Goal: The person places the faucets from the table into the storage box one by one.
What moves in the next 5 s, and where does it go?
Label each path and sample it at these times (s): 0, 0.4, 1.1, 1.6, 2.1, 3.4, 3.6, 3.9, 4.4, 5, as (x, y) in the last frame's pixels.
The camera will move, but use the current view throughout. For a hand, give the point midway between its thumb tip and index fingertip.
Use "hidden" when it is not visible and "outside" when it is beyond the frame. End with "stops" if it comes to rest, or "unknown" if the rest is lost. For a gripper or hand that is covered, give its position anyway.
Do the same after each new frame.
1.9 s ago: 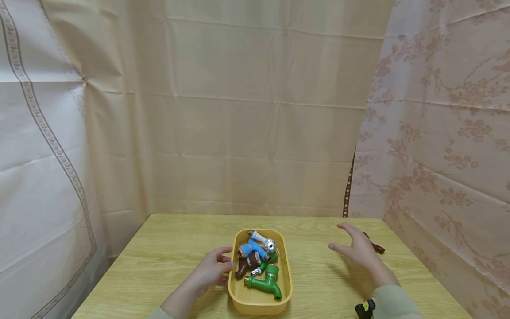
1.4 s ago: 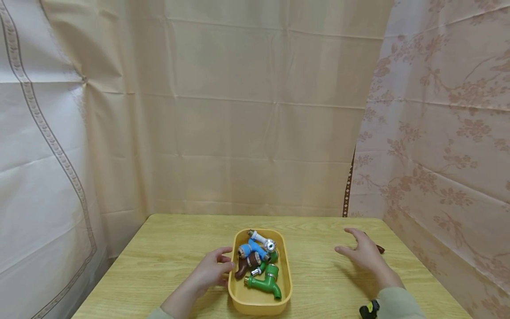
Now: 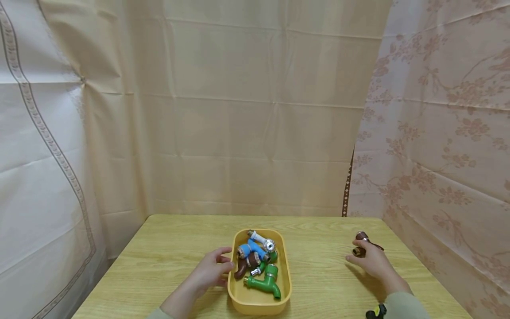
brown faucet: (363, 244) (360, 245) (351, 253) (352, 254) (352, 253) (350, 254) stops

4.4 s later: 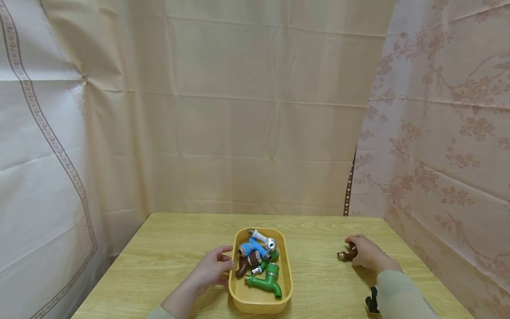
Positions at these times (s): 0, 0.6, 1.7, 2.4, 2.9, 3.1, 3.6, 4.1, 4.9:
brown faucet: (351, 253) (349, 251) (348, 239) (349, 238) (342, 237) (339, 237) (328, 238) (319, 239) (306, 241)
right hand: (350, 253) (347, 251) (344, 238) (344, 237) (337, 236) (334, 235) (325, 235) (316, 236) (302, 238)

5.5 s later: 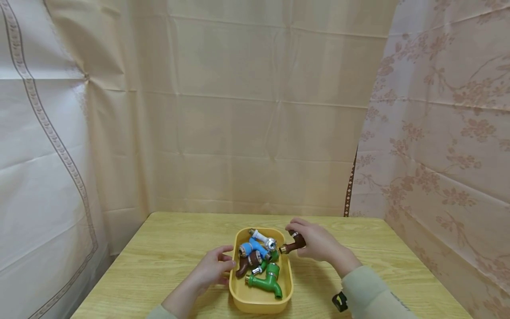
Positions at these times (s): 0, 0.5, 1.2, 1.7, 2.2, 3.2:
brown faucet: (296, 243) (288, 245) (277, 253) (268, 261) (263, 270) (262, 283)
right hand: (293, 240) (283, 243) (272, 250) (265, 259) (261, 268) (260, 266)

